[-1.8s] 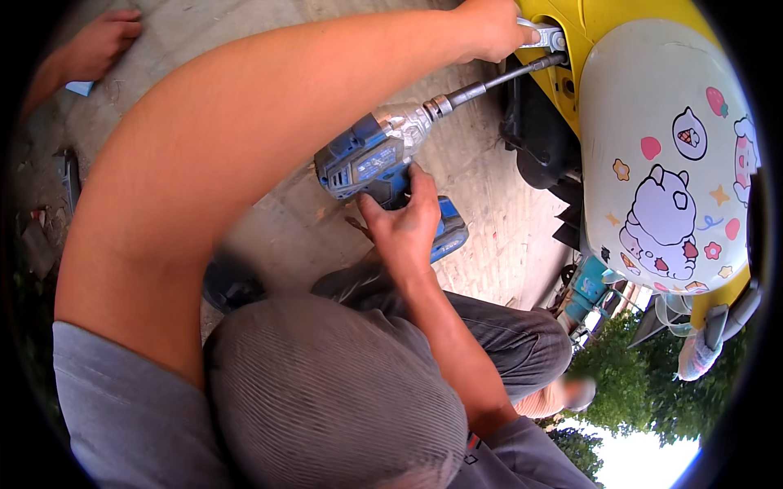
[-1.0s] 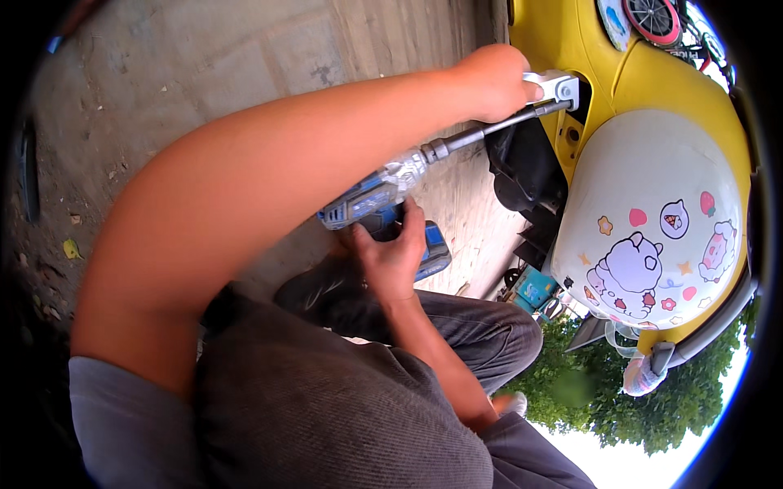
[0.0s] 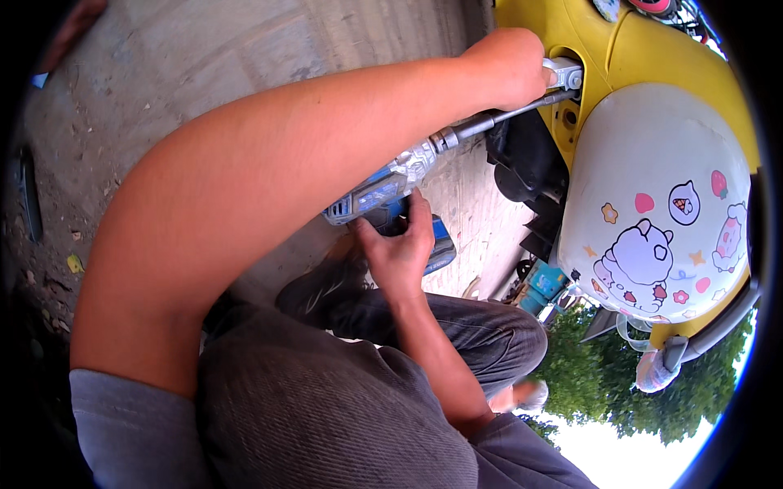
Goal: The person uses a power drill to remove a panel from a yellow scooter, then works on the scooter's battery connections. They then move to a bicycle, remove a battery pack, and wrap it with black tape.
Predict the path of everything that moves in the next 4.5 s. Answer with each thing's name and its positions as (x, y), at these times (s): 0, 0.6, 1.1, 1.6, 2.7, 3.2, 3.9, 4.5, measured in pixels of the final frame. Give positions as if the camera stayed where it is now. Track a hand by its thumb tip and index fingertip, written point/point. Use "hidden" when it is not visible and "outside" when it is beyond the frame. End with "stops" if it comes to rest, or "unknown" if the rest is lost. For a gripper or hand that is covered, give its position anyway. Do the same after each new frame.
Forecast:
blue cordless impact drill: (385, 191) (384, 187) (388, 192) (391, 191) (377, 187) (384, 254) (404, 216) (588, 392)
silver folding footpeg: (560, 75) (558, 72) (562, 76) (566, 75) (543, 76) (543, 76) hidden hidden
left hand: (551, 80)/(530, 74) (552, 78)/(526, 74) (553, 80)/(533, 78) (560, 79)/(535, 74) (439, 125)/(413, 142) (431, 59)/(400, 39) (505, 103)/(486, 97) (582, 483)/(613, 458)
right hand: (359, 221)/(405, 186) (361, 216)/(405, 184) (357, 222)/(403, 190) (357, 221)/(401, 189) (352, 218)/(399, 181) (377, 317)/(382, 258) (392, 286)/(376, 263) (589, 468)/(621, 450)

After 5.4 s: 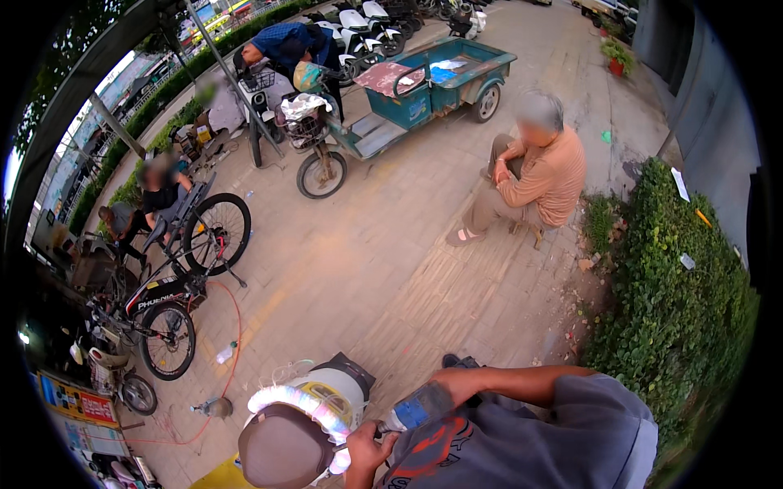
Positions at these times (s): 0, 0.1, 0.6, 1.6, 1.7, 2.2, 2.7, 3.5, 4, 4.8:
blue cordless impact drill: (420, 407) (420, 392) (358, 292) (259, 142) (257, 140) (252, 125) (241, 131) (184, 171) (165, 201) (146, 231)
left hand: (399, 433)/(381, 426) (400, 421)/(380, 417) (339, 314)/(324, 314) (228, 197)/(227, 203) (228, 198)/(227, 204) (198, 201)/(191, 205) (204, 218)/(199, 232) (189, 204)/(190, 205) (188, 200)/(193, 202) (175, 245)/(179, 242)
right hand: (441, 417)/(427, 402) (442, 402)/(429, 388) (375, 296)/(368, 292) (261, 142)/(262, 142) (259, 141)/(261, 140) (250, 127)/(253, 127) (243, 127)/(245, 127) (185, 167)/(186, 169) (167, 195)/(167, 198) (148, 232)/(148, 231)

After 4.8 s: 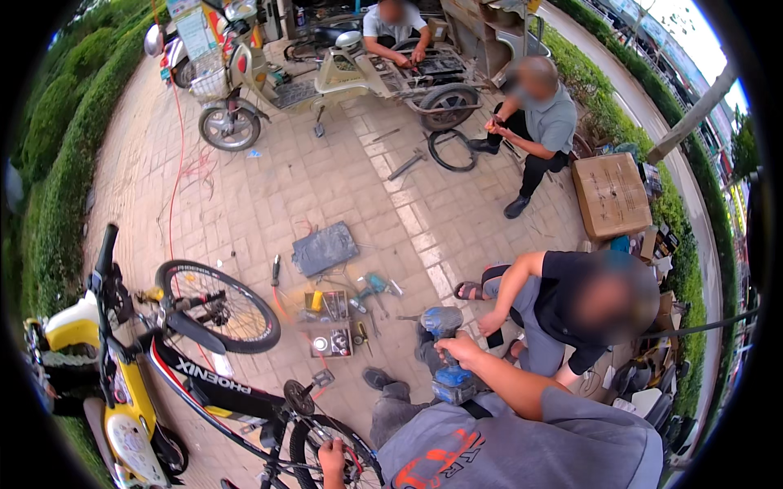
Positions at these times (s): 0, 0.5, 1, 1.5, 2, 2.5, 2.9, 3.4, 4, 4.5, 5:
blue cordless impact drill: (443, 333) (453, 230) (442, 149) (409, 75) (375, 68) (369, 89) (370, 98) (379, 76) (371, 74) stops
left hand: (337, 438)/(342, 445) (337, 345)/(338, 354) (325, 252)/(326, 262) (339, 97)/(337, 106) (373, 68)/(361, 75) (368, 97)/(355, 102) (363, 99)/(354, 104) (378, 81)/(370, 82) (413, 77)/(411, 78) (418, 76)/(414, 80) (419, 81)/(415, 76)
right hand: (436, 344)/(437, 346) (441, 245)/(442, 247) (433, 162)/(434, 164) (402, 87)/(404, 90) (380, 85)/(380, 77) (375, 97)/(375, 92) (410, 69)/(411, 66) (422, 75)/(423, 75) (419, 72)/(422, 73) stops

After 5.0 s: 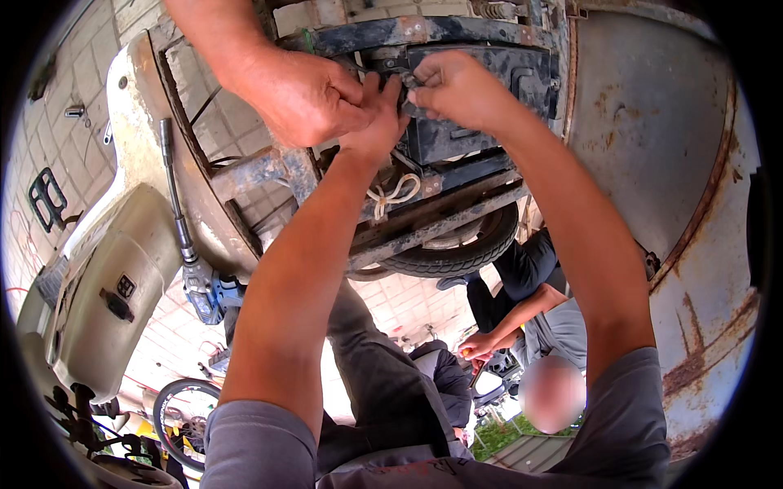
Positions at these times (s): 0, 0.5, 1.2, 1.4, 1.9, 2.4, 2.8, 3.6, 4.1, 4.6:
black battery plug with cable: (411, 86) (412, 95) (413, 109) (416, 102) (424, 85) (414, 81) (416, 86) (416, 83) (410, 86) (408, 81)
left hand: (397, 114)/(393, 80) (395, 111)/(397, 82) (383, 96)/(382, 73) (387, 97)/(385, 70) (389, 101)/(383, 80) (385, 96)/(380, 76) (384, 99)/(380, 85) (381, 95)/(377, 79) (381, 100)/(372, 79) (376, 99)/(373, 86)
right hand: (415, 93)/(424, 85) (434, 108)/(408, 81) (412, 131)/(401, 102) (419, 131)/(398, 99) (413, 96)/(404, 80) (410, 91)/(407, 75) (415, 93)/(410, 82) (408, 93)/(409, 47) (408, 91)/(402, 58) (405, 84)/(403, 56)

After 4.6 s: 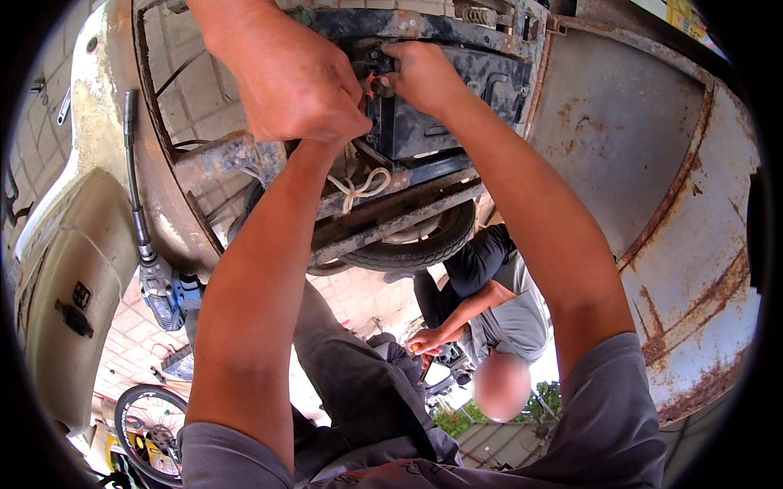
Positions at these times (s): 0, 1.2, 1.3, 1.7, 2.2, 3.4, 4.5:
black battery plug with cable: (383, 76) (387, 84) (386, 83) (387, 80) (384, 80) (378, 83) (368, 85)
left hand: (352, 90)/(350, 76) (362, 92)/(353, 82) (362, 92)/(353, 82) (363, 88)/(355, 78) (361, 89)/(353, 78) (361, 73)/(353, 64) (360, 86)/(354, 75)
right hand: (386, 78)/(388, 50) (389, 95)/(377, 74) (387, 96)/(377, 76) (388, 94)/(380, 74) (407, 99)/(385, 85) (392, 88)/(390, 83) (387, 95)/(380, 95)

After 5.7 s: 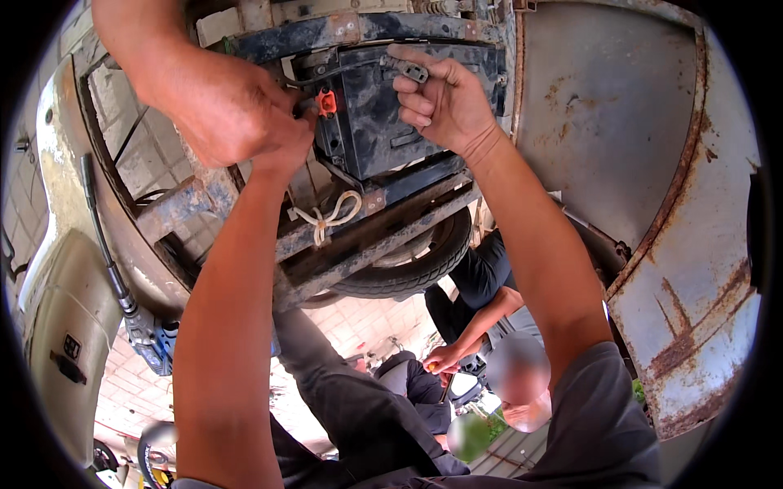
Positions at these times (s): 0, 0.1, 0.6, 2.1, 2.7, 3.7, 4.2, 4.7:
black battery plug with cable: (411, 71) (413, 72) (383, 22) hidden hidden hidden hidden hidden
left hand: (315, 108)/(297, 91) (317, 106)/(300, 92) (316, 107)/(308, 94) (323, 89)/(296, 89) (326, 98)/(302, 101) (328, 100)/(307, 96) (331, 106)/(302, 110) (326, 104)/(302, 110)
right hand: (433, 62)/(395, 47) (432, 63)/(390, 50) (426, 2)/outside (387, 110)/(408, 95) (377, 108)/(411, 90) stops

